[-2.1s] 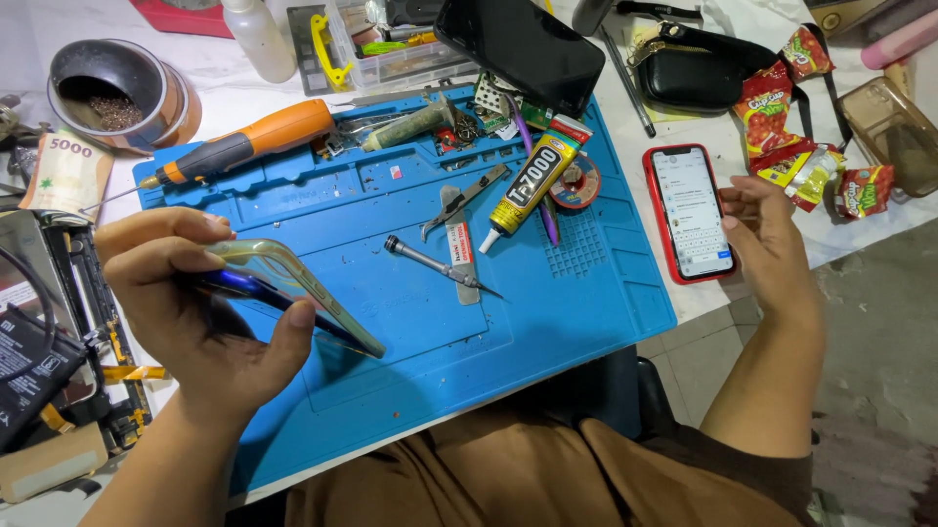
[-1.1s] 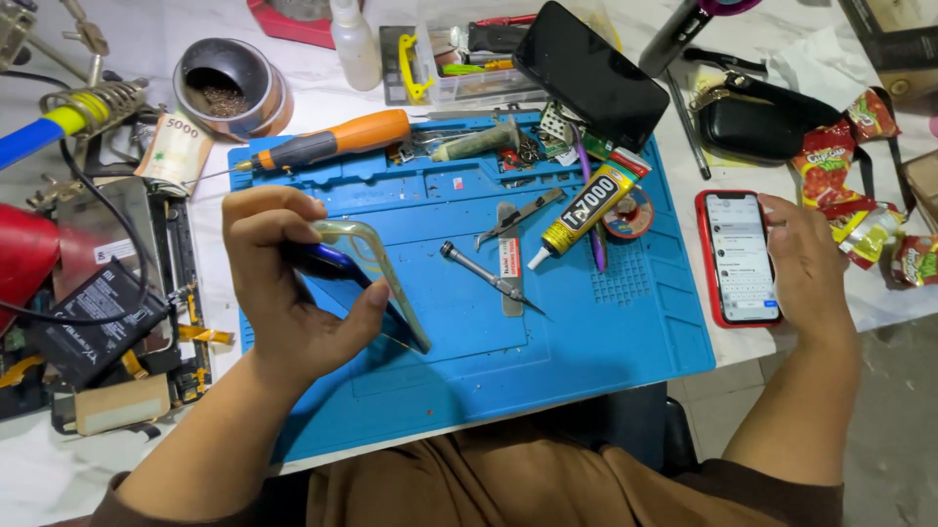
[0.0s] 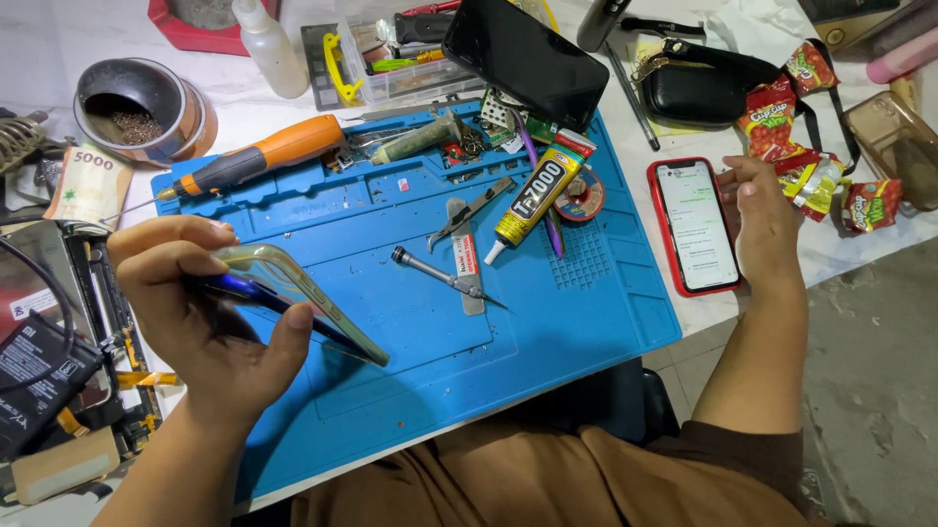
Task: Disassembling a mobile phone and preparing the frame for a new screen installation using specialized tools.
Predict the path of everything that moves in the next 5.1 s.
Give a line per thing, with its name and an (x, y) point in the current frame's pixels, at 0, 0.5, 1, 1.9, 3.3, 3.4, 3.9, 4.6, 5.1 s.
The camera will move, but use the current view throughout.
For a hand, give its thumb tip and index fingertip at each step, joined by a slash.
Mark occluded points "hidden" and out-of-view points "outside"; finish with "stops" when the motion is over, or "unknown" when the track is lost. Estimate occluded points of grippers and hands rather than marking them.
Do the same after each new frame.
blue phone with cracked screen: (296, 302) (294, 308) (271, 321) (261, 302) (356, 322) (355, 326) (352, 324) (343, 328) (335, 331)
flat metal opening tool: (465, 256) (465, 256) (465, 256) hidden (466, 266) (461, 263) (472, 264) (466, 317) (455, 372)
small silver screwdriver: (444, 278) (444, 278) (444, 278) (387, 266) (322, 296) stops
left hand: (299, 305)/(212, 265) (302, 312)/(213, 271) (289, 312)/(206, 275) (274, 276)/(227, 248) (318, 258)/(283, 261) (319, 253)/(284, 260) (304, 256)/(280, 283) (301, 267)/(279, 292) (301, 262)/(278, 291)
right hand: (748, 179)/(726, 165) (745, 179)/(716, 171) (622, 244)/(636, 195) (392, 269)/(383, 256) (468, 224)/(458, 243) (467, 224)/(456, 239) (407, 271)/(412, 260) (383, 306)/(375, 303) (373, 330)/(367, 321)

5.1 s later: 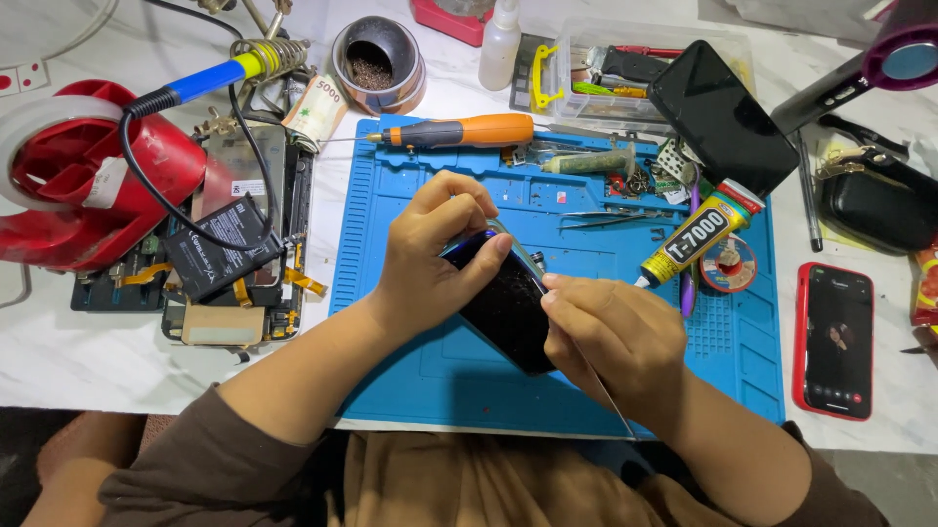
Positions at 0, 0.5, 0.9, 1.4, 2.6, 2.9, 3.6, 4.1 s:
blue phone with cracked screen: (510, 300) (502, 299) (507, 299) (520, 305) (526, 312) (525, 312) (525, 327) (539, 338)
flat metal opening tool: (598, 378) (556, 401) (552, 409) (606, 353) (644, 367) (606, 408) (644, 367) (694, 412)
left hand: (508, 231)/(474, 248) (507, 236)/(485, 243) (522, 259)/(487, 247) (528, 264)/(488, 248) (547, 318)/(528, 269) (548, 322)/(532, 283) (541, 328)/(539, 316) (539, 321)/(516, 310)
right hand: (545, 312)/(547, 302) (536, 317)/(529, 313) (535, 318)/(532, 313) (564, 306)/(557, 301) (565, 319)/(560, 302) (552, 332)/(555, 323) (555, 334)/(560, 333) (605, 349)/(612, 347)

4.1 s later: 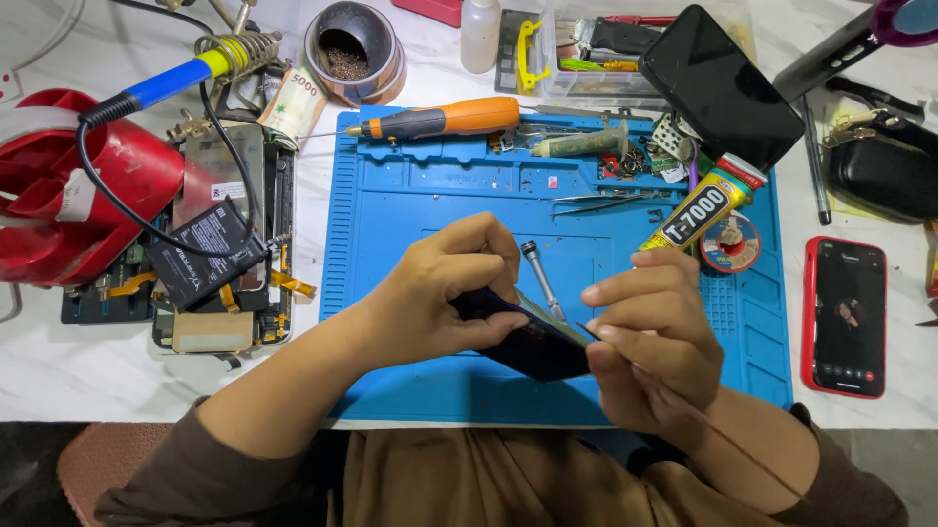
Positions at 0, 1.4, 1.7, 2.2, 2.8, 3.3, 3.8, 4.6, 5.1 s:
blue phone with cracked screen: (528, 335) (534, 332) (531, 330) (511, 319) (505, 304) (498, 302) (504, 299) (501, 301) (527, 330)
flat metal opening tool: (689, 410) (661, 365) (654, 346) (592, 426) (553, 427) (520, 411) (558, 393) (560, 374) (616, 316)
left hand: (527, 317)/(503, 307) (533, 320)/(510, 301) (533, 312)/(506, 296) (528, 302)/(503, 285) (522, 306)/(504, 282) (520, 302)/(502, 283) (532, 296)/(508, 283) (529, 301)/(520, 281) (540, 318)/(508, 307)
right hand: (594, 345)/(602, 343) (577, 332)/(579, 325) (569, 322)/(577, 319) (543, 343)/(547, 344) (515, 332)/(531, 350) (514, 336)/(521, 343) (541, 345)/(540, 335) (535, 318)/(536, 317) (550, 306)/(554, 313)

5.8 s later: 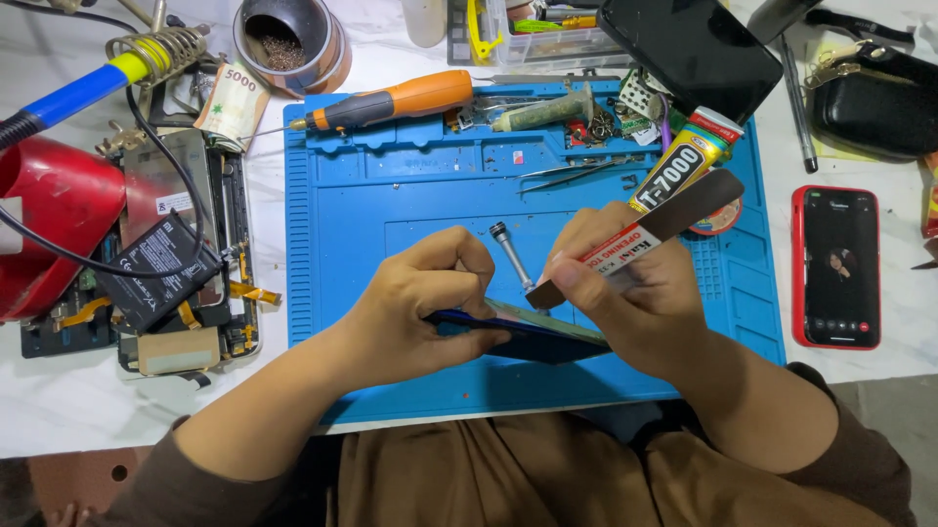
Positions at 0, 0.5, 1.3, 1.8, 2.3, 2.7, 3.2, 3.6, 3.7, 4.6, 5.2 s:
blue phone with cracked screen: (522, 334) (518, 331) (514, 320) (509, 323) (507, 330) (517, 321) (518, 316) (508, 311) (506, 311) (499, 304) (518, 296)
flat metal opening tool: (633, 239) (612, 239) (602, 238) (593, 255) (598, 260) (601, 198) (595, 174) (605, 260) (606, 264) (603, 276) outside
left hand: (508, 332)/(476, 323) (508, 328)/(474, 318) (503, 315)/(469, 298) (502, 321)/(474, 302) (496, 340)/(470, 312) (490, 353)/(461, 280) (493, 302)/(482, 264) (493, 272)/(490, 263) (492, 271)/(489, 262) (469, 257)/(464, 261) (477, 259)/(470, 254)
right hand: (561, 267)/(557, 271) (542, 270)/(546, 269) (532, 267)/(538, 262) (526, 285)/(529, 280) (536, 295)/(530, 286) (545, 225)/(565, 205) (544, 207)/(573, 183) (531, 270)/(574, 254) (530, 273)/(575, 259) (529, 267)/(577, 268) outside/(909, 285)

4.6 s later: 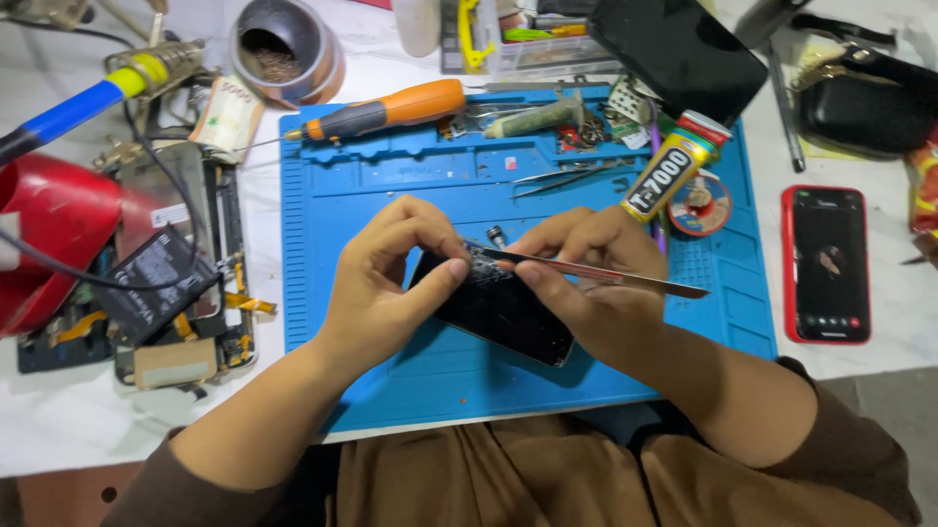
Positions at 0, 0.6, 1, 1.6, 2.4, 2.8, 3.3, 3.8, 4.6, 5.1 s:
blue phone with cracked screen: (492, 305) (512, 297) (520, 298) (522, 300) (490, 308) (490, 308) (474, 314) (484, 314) (507, 300) (514, 273)
phone in red case: (825, 263) (825, 263) (825, 263) (825, 263) (825, 263) (823, 256) (802, 288) (672, 319) (662, 290) (662, 290)
flat metal opening tool: (594, 274) outside (917, 369) (923, 356) (867, 309) (844, 291) (840, 307) (742, 348) (746, 292) (636, 237)
left hand: (462, 259)/(457, 263) (470, 261)/(463, 256) (469, 253)/(462, 255) (473, 255)/(469, 248) (491, 324)/(470, 345) (488, 338)/(463, 362) (442, 313)/(459, 294) (460, 296)/(465, 291) (493, 286)/(482, 276) (488, 252)/(490, 244)
right hand: (521, 267)/(568, 266) outside/(892, 275) (907, 326)/(873, 313) (932, 346)/(897, 316) (833, 301)/(908, 281) (783, 289)/(890, 263) (825, 330)/(882, 298) (673, 377)/(742, 327) (797, 320)/(702, 238) (616, 252)/(601, 241)

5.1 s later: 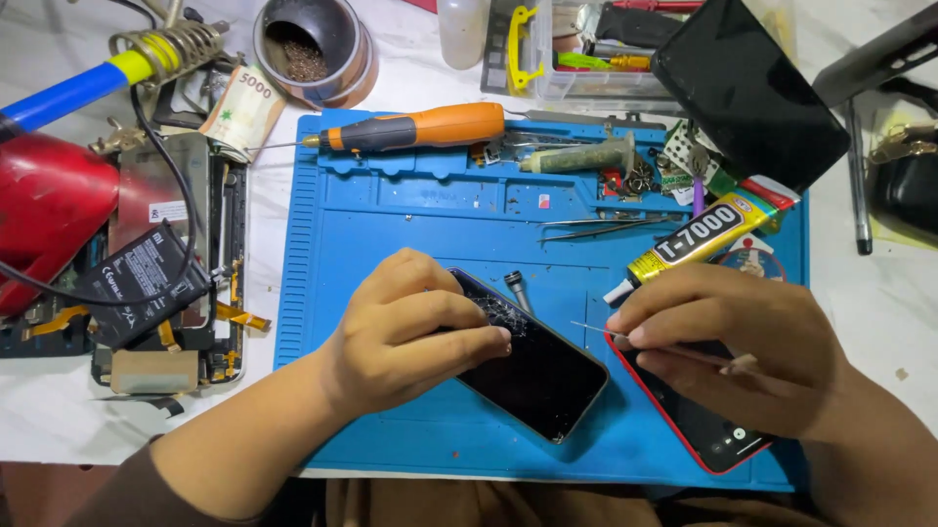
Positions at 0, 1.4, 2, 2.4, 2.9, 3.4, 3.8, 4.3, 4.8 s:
blue phone with cracked screen: (525, 359) (547, 387) (558, 349) (579, 390) (578, 417) (551, 453) (554, 465) (561, 472) (568, 483)
flat metal opening tool: (677, 351) (628, 360) (668, 450) (688, 403) (660, 402) (638, 442) (637, 452) (648, 453) (646, 469)
left hand: (497, 341)/(502, 329) (499, 352)/(528, 335) (557, 425)/(563, 242) (627, 506)/(633, 330) (582, 510)/(618, 423) outside/(601, 469) outside/(607, 498) outside/(606, 525) outside
right hand: (649, 362)/(634, 346) (594, 382)/(577, 352) (570, 433)/(588, 406) (651, 434)/(631, 421) (649, 485)/(633, 476) (617, 518)/(630, 526) outside outside/(628, 512) outside

